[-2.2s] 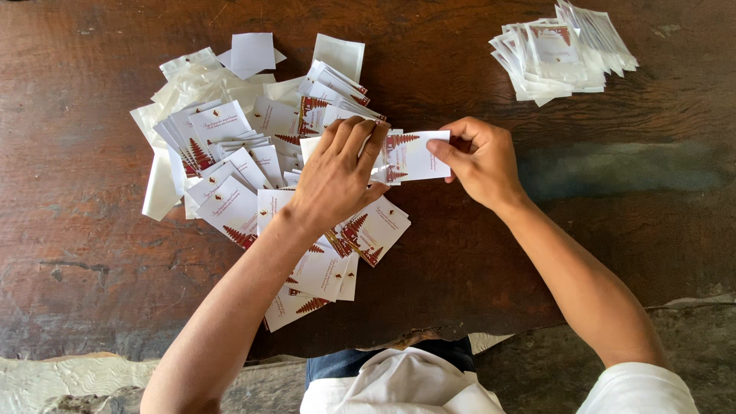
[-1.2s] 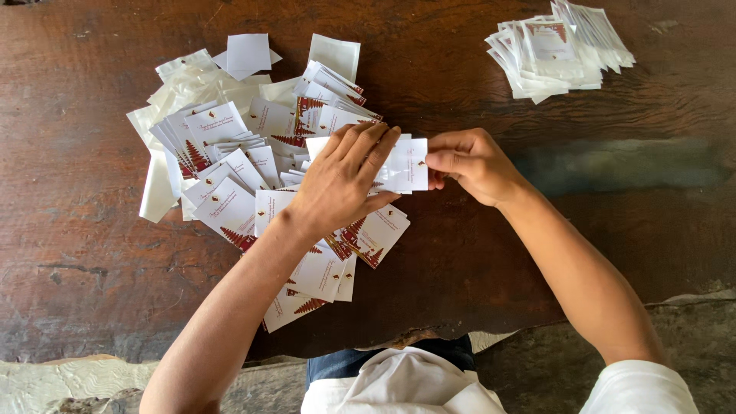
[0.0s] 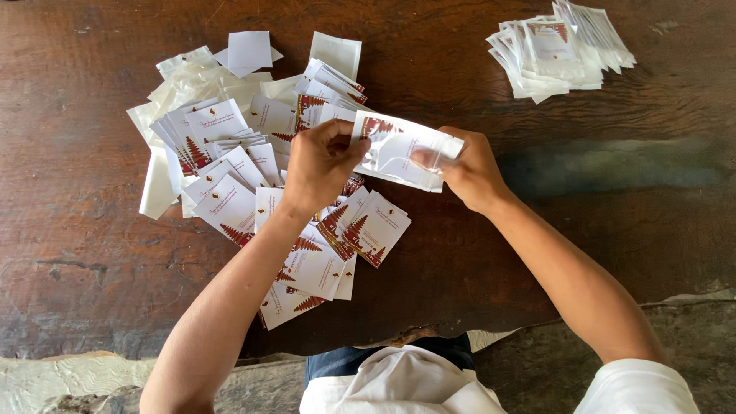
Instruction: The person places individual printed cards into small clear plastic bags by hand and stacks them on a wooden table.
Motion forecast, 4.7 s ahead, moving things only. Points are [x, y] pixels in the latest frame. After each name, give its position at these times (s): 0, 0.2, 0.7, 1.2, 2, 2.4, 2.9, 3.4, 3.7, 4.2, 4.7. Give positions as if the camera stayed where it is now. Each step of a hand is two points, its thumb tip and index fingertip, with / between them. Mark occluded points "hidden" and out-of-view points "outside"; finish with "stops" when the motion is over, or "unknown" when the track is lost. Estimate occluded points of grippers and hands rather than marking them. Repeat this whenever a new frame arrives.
white card with red temple print: [393, 148] [392, 147] [385, 152] [412, 119] [547, 13] [552, 48] stops
small clear plastic bag: [403, 152] [402, 150] [392, 156] [411, 127] [543, 23] [553, 54] stops
small clear plastic bag: [281, 90] [281, 90] [281, 90] [281, 90] [281, 90] [281, 90] [281, 90] [281, 90] [272, 81] [301, 33] [378, 140]
small clear plastic bag: hidden hidden hidden hidden hidden hidden hidden hidden hidden [259, 51] [404, 154]
left hand: [364, 144]/[365, 138] [362, 146]/[364, 137] [357, 138]/[360, 121] [389, 168]/[393, 166] [359, 137]/[364, 156] [336, 115]/[342, 132] [238, 73]/[260, 93] [206, 66]/[231, 84] [216, 68]/[231, 100] [233, 77]/[244, 101] [365, 148]/[354, 122]
right hand: [413, 154]/[431, 164] [412, 159]/[431, 169] [423, 170]/[432, 185] [398, 165]/[401, 166] [552, 68]/[544, 65] [607, 66]/[599, 94] [389, 92]/[389, 77] [284, 89]/[273, 80] [279, 70]/[274, 63] [324, 13]/[322, 4] [397, 107]/[397, 100]

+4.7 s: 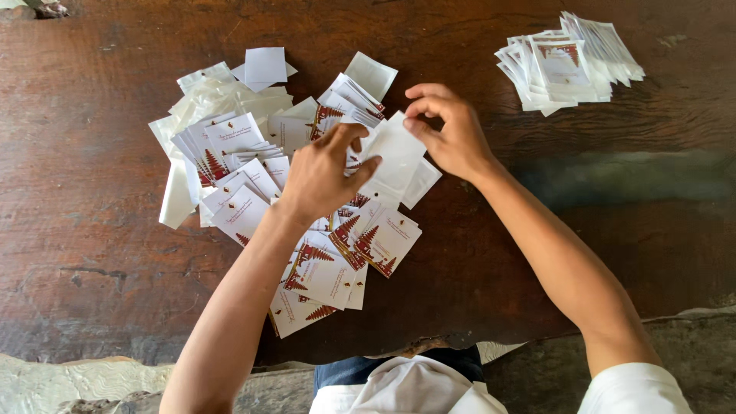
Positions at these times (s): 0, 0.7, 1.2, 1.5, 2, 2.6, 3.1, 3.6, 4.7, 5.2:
small clear plastic bag: [389, 153] [400, 131] [414, 146] [419, 147] [419, 148] [410, 143] [393, 139] [375, 184] [360, 155] [365, 154]
left hand: [376, 161]/[366, 136] [384, 153]/[381, 151] [400, 180]/[397, 181] [408, 183]/[403, 180] [404, 183]/[405, 180] [402, 186]/[399, 186] [403, 182]/[398, 186] [421, 235]/[425, 164] [383, 166]/[378, 117] [387, 170]/[379, 120]
right hand: [407, 121]/[408, 114] [440, 138]/[417, 133] [410, 180]/[409, 194] [416, 173]/[415, 194] [410, 178]/[411, 193] [407, 179]/[419, 187] [414, 173]/[425, 185] [416, 187]/[418, 196] [401, 263]/[374, 222] [396, 244]/[382, 215]

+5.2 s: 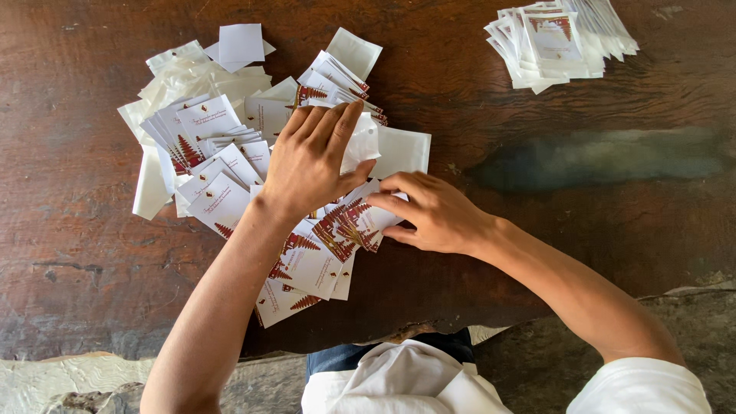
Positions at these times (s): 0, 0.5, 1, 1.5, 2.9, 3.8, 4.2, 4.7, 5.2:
small clear plastic bag: [348, 138] [351, 158] [342, 160] [345, 168] [378, 182] [408, 174] [404, 168] [394, 130] [421, 128]
white card with red temple print: [376, 215] [430, 137] [418, 159] [412, 166] [402, 184] [401, 173] [396, 165] [390, 124] [424, 120]
left hand: [371, 154]/[360, 101] [389, 178]/[380, 119] [388, 184]/[380, 119] [392, 193]/[391, 132] [420, 221]/[421, 150] [390, 165]/[378, 179] [377, 161]/[365, 175] [386, 145]/[355, 108] [391, 171]/[391, 172]
right hand: [383, 231]/[367, 201] [439, 138]/[446, 111] [426, 154]/[421, 135] [422, 158]/[415, 137] [400, 188]/[395, 183] [415, 173]/[425, 182] [415, 168]/[425, 178] [429, 153]/[426, 156] [403, 167]/[403, 166]

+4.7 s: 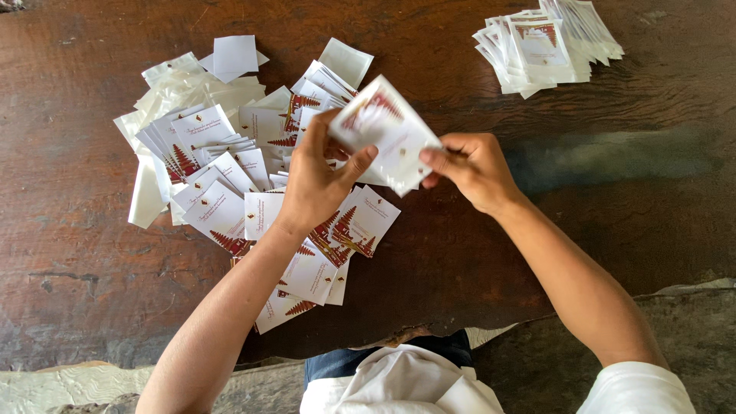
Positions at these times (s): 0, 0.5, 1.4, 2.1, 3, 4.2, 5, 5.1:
small clear plastic bag: [386, 136] [413, 134] [401, 128] [391, 116] [387, 114] [544, 39] stops
white card with red temple print: [382, 130] [415, 126] [402, 117] [391, 107] [386, 106] [543, 32] stops
left hand: [377, 150]/[346, 115] [384, 176]/[384, 177] [369, 166]/[376, 168] [369, 161]/[376, 165] [372, 160]/[377, 166] [360, 145]/[372, 152] [282, 111]/[297, 114] [285, 114]/[299, 117]
right hand: [420, 158]/[417, 161] [395, 172]/[395, 171] [407, 164]/[415, 171] [418, 147]/[414, 151] [419, 145]/[414, 145] [584, 51]/[579, 60] [349, 82]/[353, 60] [355, 66]/[361, 39]

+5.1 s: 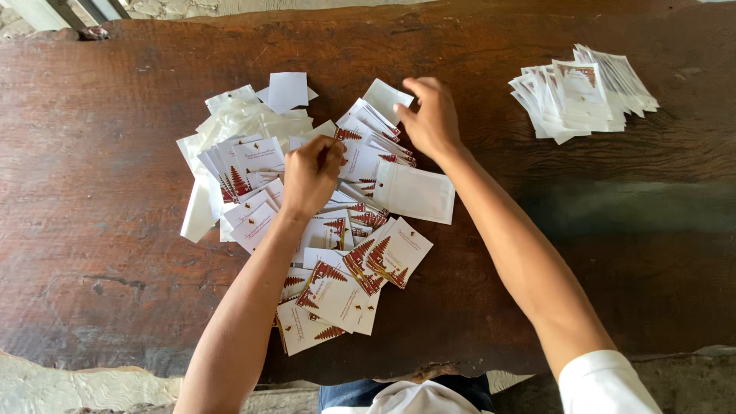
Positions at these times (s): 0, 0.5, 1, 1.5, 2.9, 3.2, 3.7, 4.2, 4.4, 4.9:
small clear plastic bag: [414, 191] [414, 191] [414, 191] [414, 191] [428, 203] [443, 234] stops
small clear plastic bag: [386, 100] [388, 98] [432, 118] [412, 143] [365, 136] [364, 135] [362, 144] [381, 173] [381, 179] [378, 182]
white card with red temple print: [366, 162] [366, 162] hidden hidden [398, 141] [399, 151] [425, 151] hidden hidden hidden
left hand: [332, 149]/[344, 152] [336, 150]/[346, 155] [392, 176]/[382, 134] [395, 186]/[400, 173] [356, 143]/[345, 154] [374, 156]/[361, 174] [391, 173]/[375, 192] [427, 198]/[403, 218] [426, 199]/[402, 221] [421, 207]/[401, 222]
right hand: [397, 107]/[405, 84] [410, 103]/[411, 97] [477, 111]/[485, 111] [447, 122]/[450, 121] [421, 146]/[422, 141] [421, 153]/[427, 141] [443, 158]/[443, 143] [415, 206]/[409, 190] [412, 218]/[410, 198] [420, 206]/[415, 208]

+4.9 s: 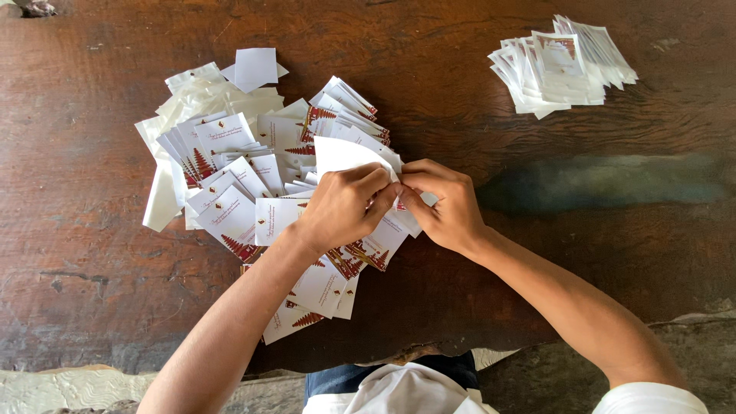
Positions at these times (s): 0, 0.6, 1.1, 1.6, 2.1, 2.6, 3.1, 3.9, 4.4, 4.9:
small clear plastic bag: [351, 160] [369, 169] [370, 175] [371, 169] [364, 166] [363, 166] [363, 171] [369, 177] [373, 183] [374, 183]
white card with red temple print: hidden hidden hidden [449, 138] [440, 153] [442, 161] [436, 163] [429, 170] [431, 178] [412, 179]
left hand: [396, 186]/[377, 202] [406, 205]/[398, 139] [398, 195]/[393, 145] [402, 192]/[386, 138] [402, 189]/[378, 136] [401, 193]/[377, 136] [401, 195]/[381, 140] [401, 198]/[385, 144] [408, 207]/[392, 151] [405, 209]/[397, 150]
right hand: [395, 185]/[391, 186] [409, 176]/[401, 177] [412, 170]/[409, 168] [456, 149]/[463, 133] [435, 160]/[441, 151] [433, 173]/[433, 140] [431, 175]/[431, 159] [437, 163]/[444, 185] [441, 172]/[445, 192] [439, 175]/[434, 182]

